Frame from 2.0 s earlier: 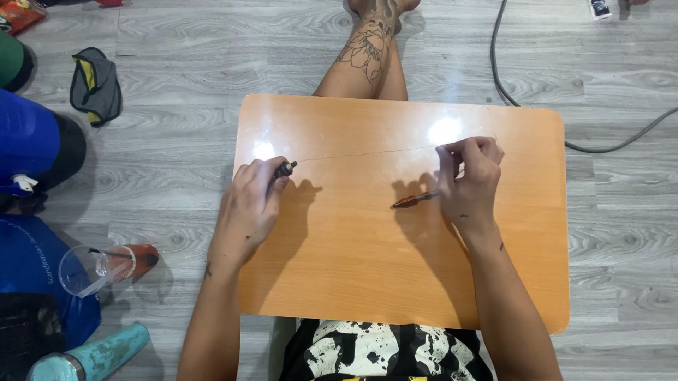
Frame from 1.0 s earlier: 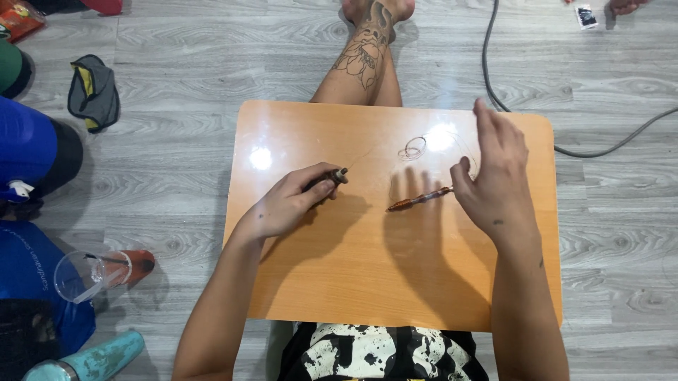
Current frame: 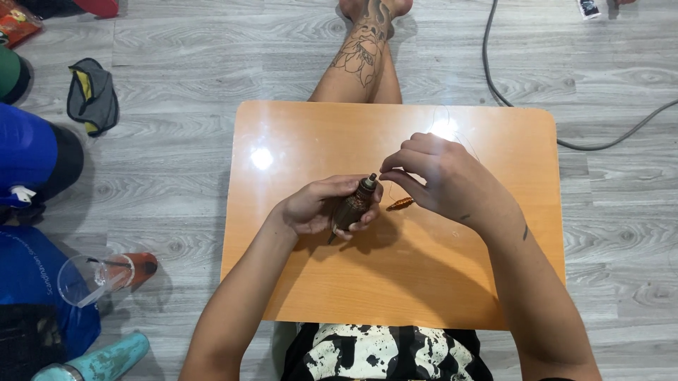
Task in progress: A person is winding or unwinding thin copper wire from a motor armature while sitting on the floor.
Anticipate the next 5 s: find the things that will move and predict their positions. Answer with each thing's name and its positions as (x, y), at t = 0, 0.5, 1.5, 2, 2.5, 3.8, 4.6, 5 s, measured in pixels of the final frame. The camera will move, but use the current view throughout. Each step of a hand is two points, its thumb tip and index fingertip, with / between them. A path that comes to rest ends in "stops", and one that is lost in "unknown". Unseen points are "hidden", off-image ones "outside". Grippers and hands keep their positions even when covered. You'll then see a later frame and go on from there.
motor armature: (353, 206) (351, 204) (354, 202) (358, 192) (361, 193) (362, 196) (354, 196) (353, 197)
loose thin copper wire with coiled loops: (389, 188) (388, 184) (387, 177) (391, 172) (394, 170) (409, 148) (414, 141) (413, 141)
left hand: (354, 182)/(380, 190) (352, 175)/(382, 185) (357, 174)/(379, 171) (355, 164)/(374, 171) (361, 165)/(379, 181) (362, 192)/(385, 179) (361, 178)/(378, 167) (359, 175)/(376, 170)
right hand: (387, 172)/(390, 172) (389, 166)/(390, 164) (395, 156)/(393, 156) (399, 147)/(395, 147) (403, 151)/(400, 149) (410, 148)/(407, 141) (401, 156)/(382, 160) (401, 155)/(379, 154)

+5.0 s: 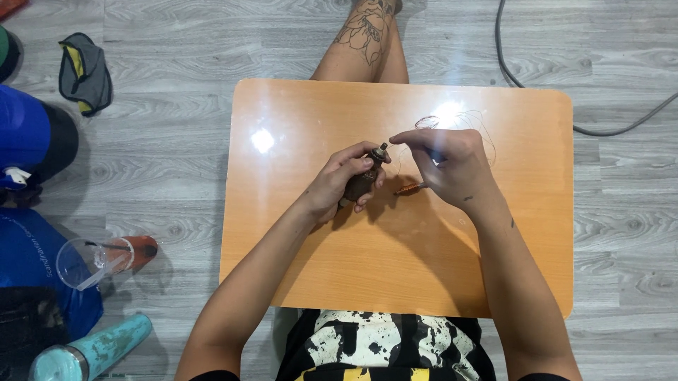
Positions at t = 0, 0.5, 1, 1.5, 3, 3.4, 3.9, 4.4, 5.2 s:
left hand: (368, 159)/(386, 153) (368, 154)/(383, 150) (368, 155)/(385, 159) (365, 150)/(380, 158) (368, 151)/(380, 156) (370, 155)/(385, 161) (366, 150)/(382, 156) (366, 150)/(381, 158) (363, 146)/(378, 155)
right hand: (414, 139)/(390, 138) (416, 138)/(394, 139) (423, 141)/(398, 138) (418, 150)/(394, 146) (423, 156)/(403, 156) (424, 158)/(407, 160) (419, 165)/(402, 165) (416, 167)/(399, 167) (400, 171)/(384, 169)

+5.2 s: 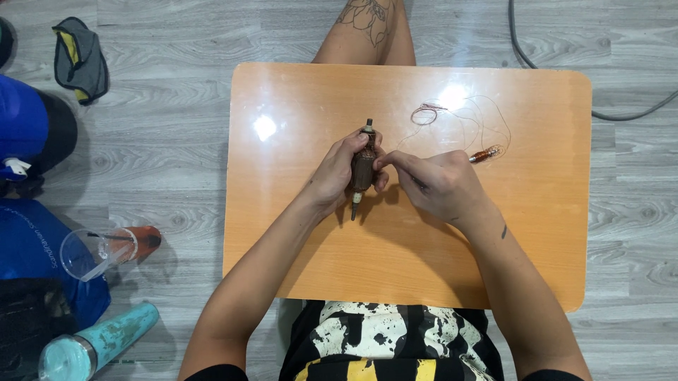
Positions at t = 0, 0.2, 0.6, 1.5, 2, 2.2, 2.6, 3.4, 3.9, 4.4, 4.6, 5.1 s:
motor armature: (362, 170) (363, 169) (363, 166) (357, 170) (356, 167) (354, 166) (354, 167) (349, 163) (341, 152) (337, 150) stops
loose thin copper wire with coiled loops: (426, 114) (425, 115) (425, 113) (426, 112) (426, 114) (425, 117) (424, 120) (419, 125) (408, 135) (405, 138) stops
left hand: (363, 133)/(380, 142) (362, 132)/(376, 141) (360, 131)/(375, 140) (360, 133)/(370, 147) (357, 130)/(367, 145) (349, 128)/(362, 141) (350, 130)/(362, 142) (342, 124)/(353, 135) (326, 116)/(338, 125) (320, 113)/(332, 123) (319, 114)/(333, 123) (314, 110)/(335, 119)
right hand: (403, 160)/(386, 158) (395, 163)/(378, 159) (393, 162)/(380, 159) (396, 163)/(384, 162) (384, 162)/(372, 152) (378, 160)/(366, 151) (373, 162)/(354, 147) (370, 166)/(353, 156) (360, 173)/(352, 167) (365, 175)/(353, 175) (367, 179)/(352, 178) (370, 180)/(351, 177)

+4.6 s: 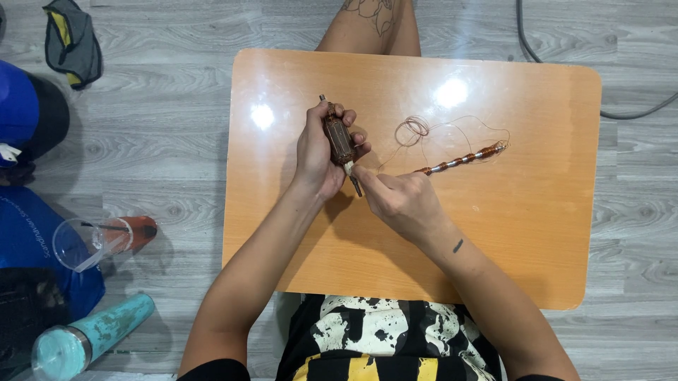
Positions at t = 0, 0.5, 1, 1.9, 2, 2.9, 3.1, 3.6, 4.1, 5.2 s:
motor armature: (339, 141) (338, 140) (337, 140) (335, 140) (336, 139) (345, 131) (345, 128) (343, 120) (351, 113) (339, 106)
left hand: (322, 102)/(336, 112) (317, 98)/(338, 109) (326, 102)/(335, 112) (318, 97)/(333, 110) (321, 102)/(337, 107) (346, 131)/(341, 112) (349, 128)/(341, 110) (350, 122)/(343, 103) (354, 114)/(353, 98) (338, 97)/(344, 84)
right hand: (371, 171)/(355, 170) (373, 173)/(354, 169) (372, 177)/(350, 171) (375, 176)/(354, 170) (376, 174)/(354, 170) (376, 164)/(363, 161) (377, 164)/(364, 158) (377, 161)/(367, 157) (376, 159)/(367, 159) (368, 160)/(372, 152)

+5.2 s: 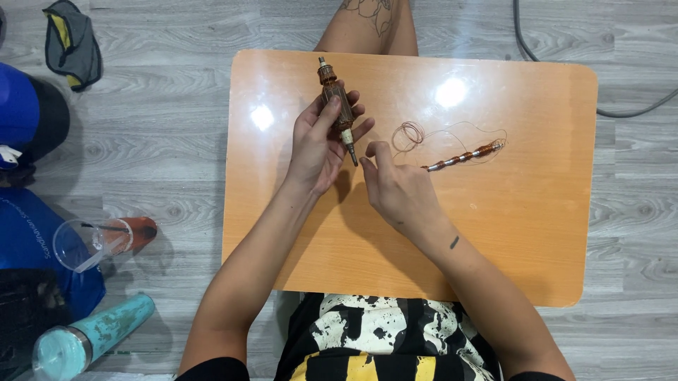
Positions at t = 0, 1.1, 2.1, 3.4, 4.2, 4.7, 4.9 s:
motor armature: (337, 107) (339, 112) (320, 103) (277, 91) (305, 100) (253, 88) (203, 84)
loose thin copper wire with coiled loops: (408, 135) (412, 142) (428, 138) (428, 138) (423, 141) (419, 161) (384, 162)
left hand: (337, 97)/(342, 85) (341, 103)/(344, 93) (320, 104)/(330, 82) (273, 96)/(284, 68) (303, 107)/(311, 76) (249, 98)/(256, 56) (195, 98)/(200, 46)
right hand: (366, 159)/(370, 151) (382, 177)/(355, 157) (496, 141)/(474, 111) (512, 135)/(510, 104) (532, 135)/(528, 127) (550, 145)/(548, 140) (492, 105)/(490, 103)

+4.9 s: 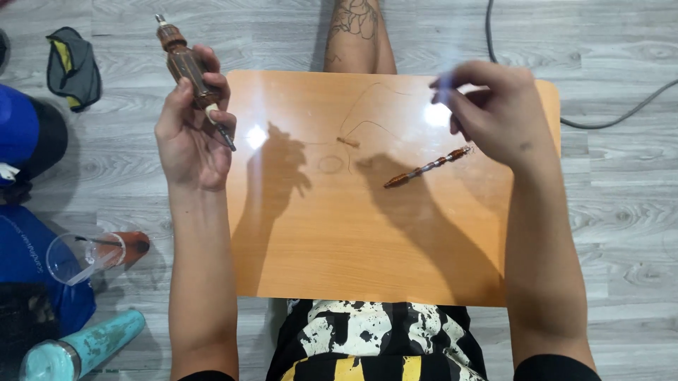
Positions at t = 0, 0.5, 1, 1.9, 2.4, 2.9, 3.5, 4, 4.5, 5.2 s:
motor armature: (192, 76) (149, 77) (176, 84) (156, 85) (157, 87) (177, 90) (211, 93) (286, 99) (333, 111) (338, 125)
loose thin copper wire with coiled loops: (349, 143) (320, 126) (320, 130) (330, 113) (329, 128) (322, 142) (332, 131) (343, 120) (372, 123) (372, 131)
left hand: (183, 86)/(192, 46) (144, 83)/(146, 47) (176, 89)/(177, 59) (156, 90)/(156, 61) (155, 94)/(156, 62) (176, 87)/(182, 75) (211, 97)/(214, 77) (292, 102)/(291, 78) (339, 119)/(340, 98) (337, 124)/(348, 112)
right hand: (441, 96)/(440, 94) (395, 73)/(370, 63) (318, 103)/(304, 115) (333, 83)/(325, 91) (354, 88)/(347, 90) (355, 94)/(336, 101) (296, 136)/(288, 128) (314, 151)/(308, 132) (356, 147)/(347, 136) (356, 167)/(339, 150)

